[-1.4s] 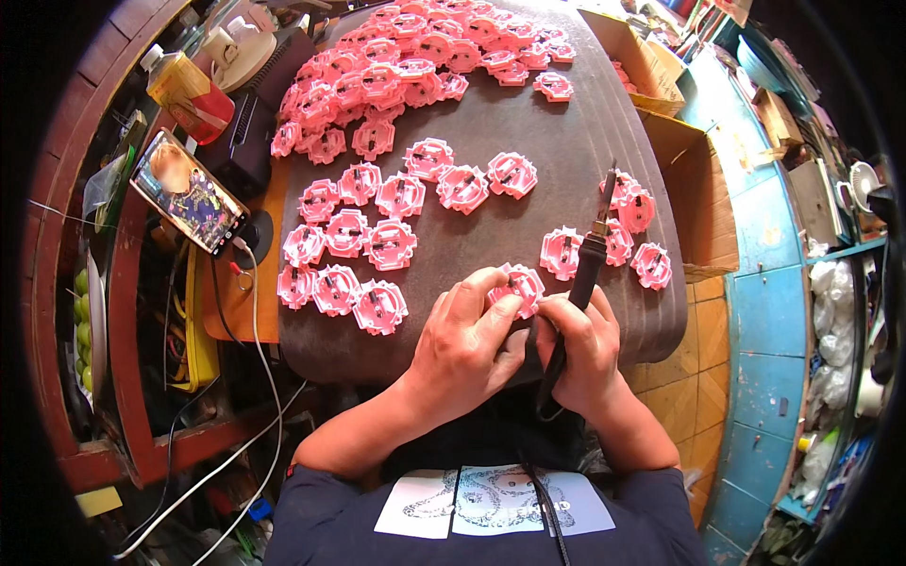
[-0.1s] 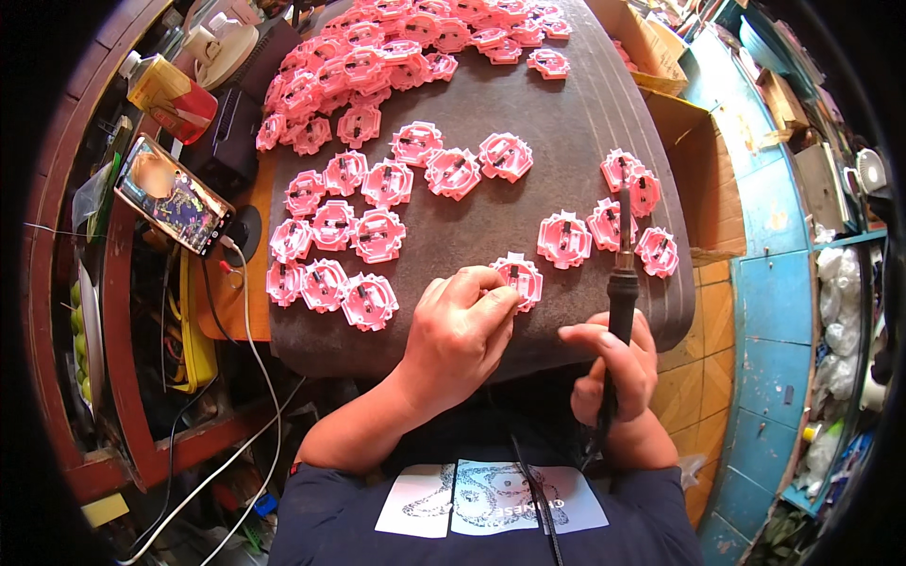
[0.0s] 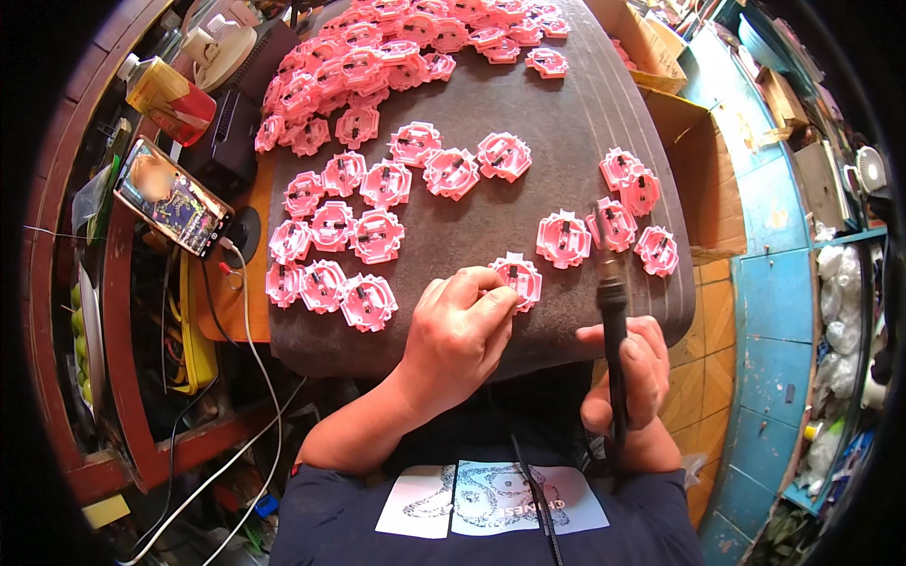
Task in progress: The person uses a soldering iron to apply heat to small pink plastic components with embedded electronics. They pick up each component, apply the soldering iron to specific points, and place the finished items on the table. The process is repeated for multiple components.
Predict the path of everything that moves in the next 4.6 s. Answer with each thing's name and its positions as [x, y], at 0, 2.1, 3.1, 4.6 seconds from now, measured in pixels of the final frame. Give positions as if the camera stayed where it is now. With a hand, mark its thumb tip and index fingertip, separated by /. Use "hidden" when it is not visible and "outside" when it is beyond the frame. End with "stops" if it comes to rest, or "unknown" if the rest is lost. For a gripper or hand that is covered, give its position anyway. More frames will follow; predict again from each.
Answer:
black soldering iron: [612, 304] [616, 316] [573, 259] [570, 259]
right hand: [571, 407]/[605, 338] [584, 362]/[596, 346] [526, 313]/[542, 273] [528, 310]/[540, 271]

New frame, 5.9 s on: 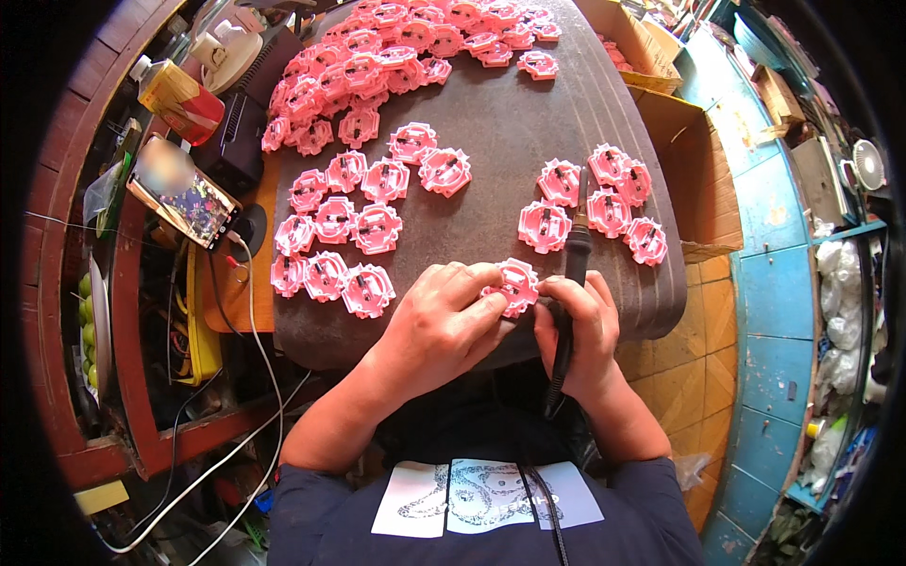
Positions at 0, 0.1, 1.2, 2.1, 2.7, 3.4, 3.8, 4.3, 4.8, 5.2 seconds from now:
black soldering iron: [576, 262] [579, 259] [566, 259] [573, 280] [623, 306] [587, 374] [578, 373] [577, 373] [594, 364] [587, 368]
left hand: [501, 324]/[507, 301] [508, 323]/[506, 301] [516, 317]/[524, 293] [515, 309]/[522, 293] [508, 311]/[517, 298] stops
right hand: [540, 304]/[548, 282] [539, 306]/[552, 284] [534, 307]/[538, 285] [526, 326]/[535, 308] [572, 362]/[589, 329] [578, 421]/[588, 377] [571, 415]/[579, 377] [570, 416]/[579, 378] [579, 411]/[598, 369] [574, 415]/[593, 373]

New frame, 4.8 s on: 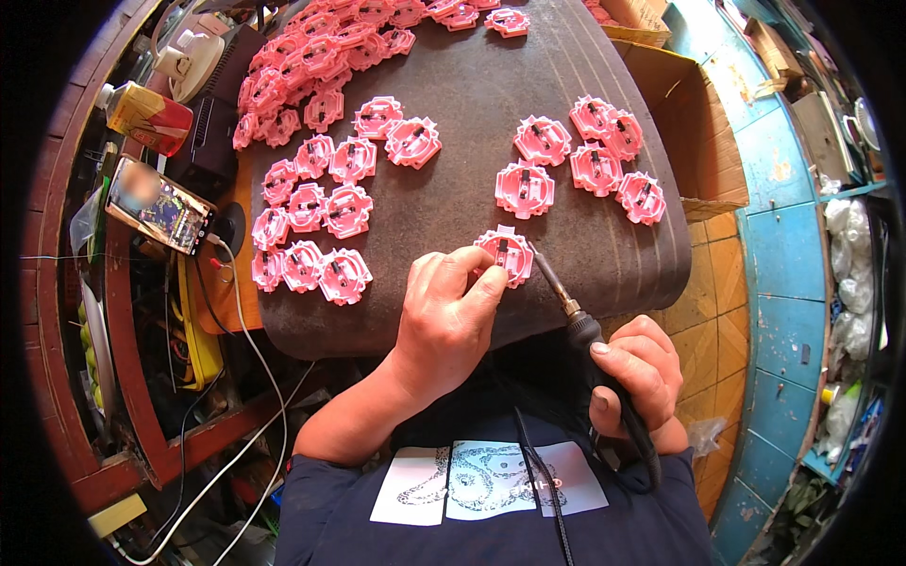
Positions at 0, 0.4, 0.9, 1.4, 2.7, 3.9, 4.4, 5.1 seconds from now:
black soldering iron: [587, 340] [581, 344] [578, 346] [572, 349] [592, 250] [562, 226] [560, 197] [561, 217]
pink plastic component: [504, 256] [503, 256] [502, 254] [501, 254] [501, 255] [503, 255] [503, 226] [538, 182]
pink plastic component: [412, 141] [412, 141] [412, 141] [412, 141] [412, 141] [412, 141] [416, 139] [476, 230]
left hand: [491, 289]/[501, 274] [488, 286]/[501, 270] [483, 290]/[505, 269] [482, 291]/[501, 265] [485, 288]/[502, 266] [492, 289]/[504, 269] [427, 175]/[419, 147] [470, 265]/[482, 216]
right hand: [574, 393]/[593, 345] [569, 396]/[587, 350] [568, 397]/[583, 350] [562, 397]/[575, 354] [542, 293]/[562, 263] [505, 286]/[531, 233] [509, 254]/[527, 194] [515, 279]/[528, 240]

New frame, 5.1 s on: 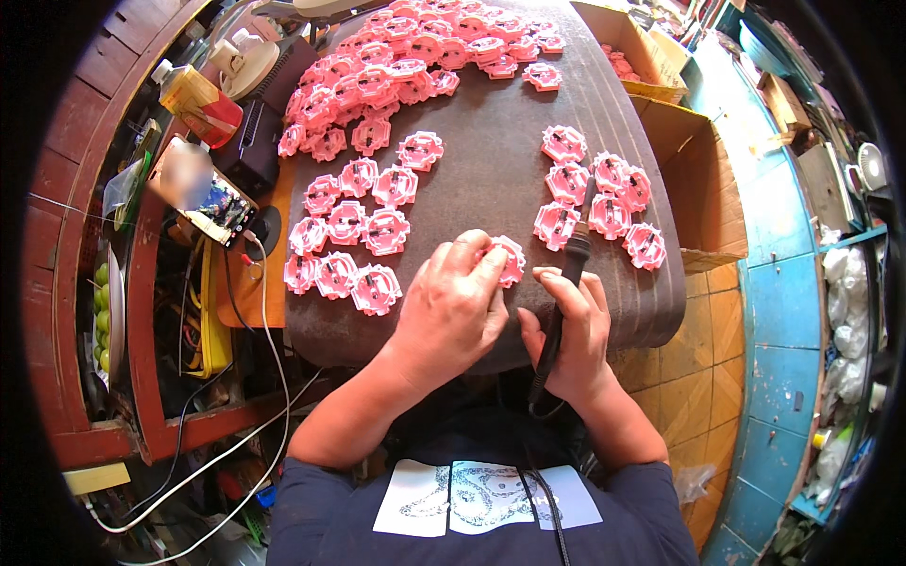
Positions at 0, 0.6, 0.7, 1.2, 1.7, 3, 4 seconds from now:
black soldering iron: [575, 258] [576, 267] [578, 266] [577, 266] [572, 286] [578, 359] [580, 356]
pink plastic component: [500, 262] [514, 284] stops
left hand: [489, 293]/[506, 250] [509, 315]/[522, 275] [504, 313]/[522, 276] [522, 305]/[530, 289] [520, 299]/[524, 286] [512, 300]/[520, 289] [513, 302]/[519, 290]
right hand: [529, 309]/[546, 274] [541, 306]/[547, 280] [542, 307]/[547, 281] [542, 309]/[552, 279] [529, 322]/[539, 304] [571, 385]/[586, 362] [575, 384]/[591, 361]

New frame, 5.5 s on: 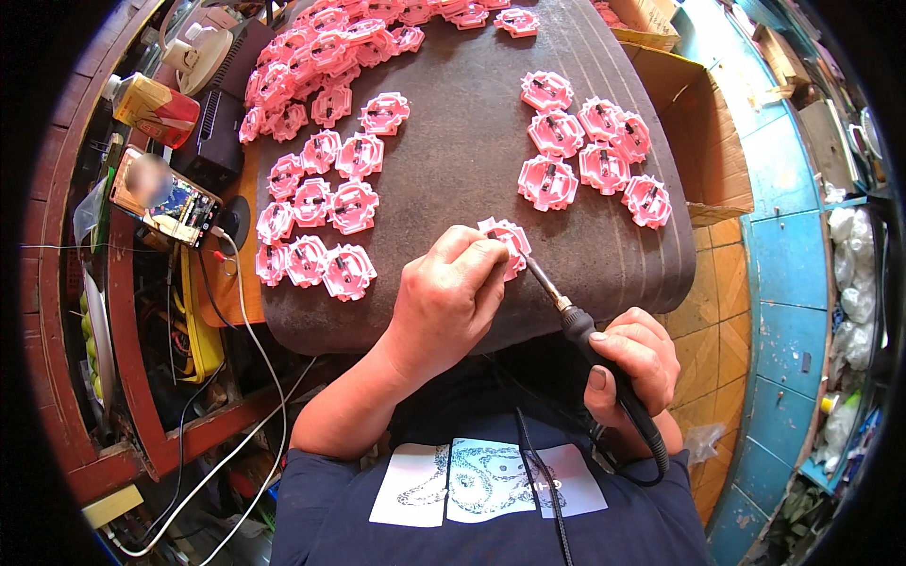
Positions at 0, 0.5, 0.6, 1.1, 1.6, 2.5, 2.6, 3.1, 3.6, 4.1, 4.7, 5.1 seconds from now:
black soldering iron: [583, 333] [576, 333] [577, 333] [577, 334] [590, 327] [563, 217] [565, 214] [571, 213] [560, 209] [594, 151] [536, 235] [523, 230]
pink plastic component: [503, 248] [503, 248] [504, 248] [503, 248] [503, 247] [502, 249] [503, 247] [504, 250] [499, 247] [548, 174] [552, 166] [552, 166]
pink plastic component: [348, 272] [348, 272] [348, 272] [348, 272] [348, 272] [348, 272] [348, 272] [348, 272] [348, 272] [361, 270] [463, 258] [464, 257]
left hand: [499, 269]/[505, 255] [498, 269]/[505, 258] [498, 269]/[505, 258] [497, 268]/[507, 256] [497, 268]/[503, 254] [505, 269]/[506, 254] [503, 268]/[507, 253] [505, 270]/[510, 255] [498, 271]/[503, 249] [379, 302]/[365, 272] [476, 286]/[476, 262] [475, 290]/[477, 264]
right hand: [578, 365]/[597, 337] [572, 367]/[592, 337] [571, 367]/[591, 337] [572, 367]/[590, 339] [583, 365]/[604, 331] [513, 288]/[529, 229] [512, 286]/[529, 228] [511, 287]/[535, 231] [504, 278]/[523, 226] [556, 196]/[563, 149] [503, 293]/[495, 261] [491, 283]/[486, 253]

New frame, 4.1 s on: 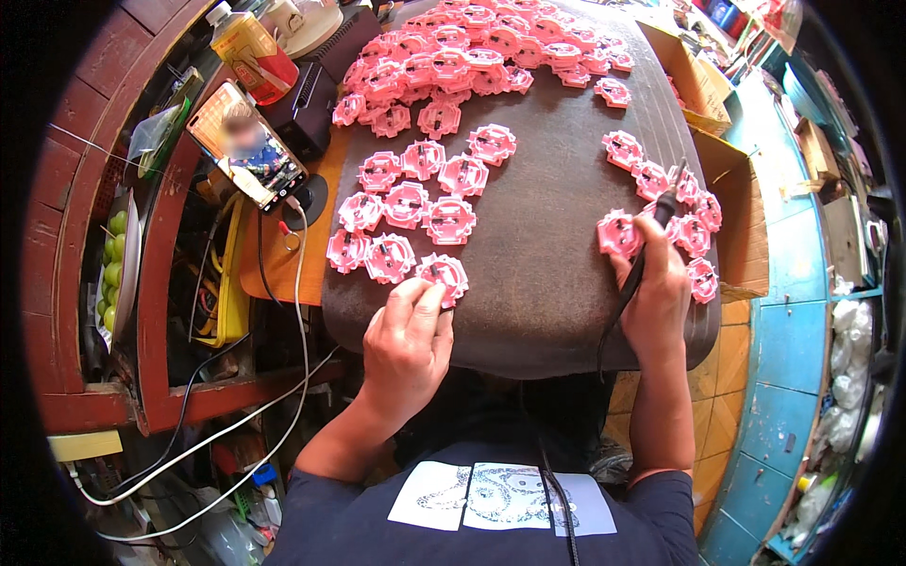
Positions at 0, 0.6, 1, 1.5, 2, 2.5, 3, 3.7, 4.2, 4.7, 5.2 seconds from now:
black soldering iron: [658, 222] [604, 283] [596, 277] [625, 285] [603, 303] [598, 297] [646, 324] [602, 381] [602, 382] [601, 382] [636, 343]
pink plastic component: [440, 280] [542, 290] [546, 289] [552, 296] stops
left hand: [442, 315]/[442, 283] [539, 318]/[547, 297] [539, 321]/[550, 298] [545, 319]/[549, 304] stops
right hand: [617, 253]/[635, 216] [561, 328]/[573, 299] [555, 318]/[569, 290] [562, 323]/[588, 302] [557, 328]/[572, 323] [547, 335]/[565, 312] [607, 398]/[643, 333] [591, 407]/[611, 384] [592, 408]/[612, 389] [591, 410]/[610, 388] [610, 373]/[632, 349]

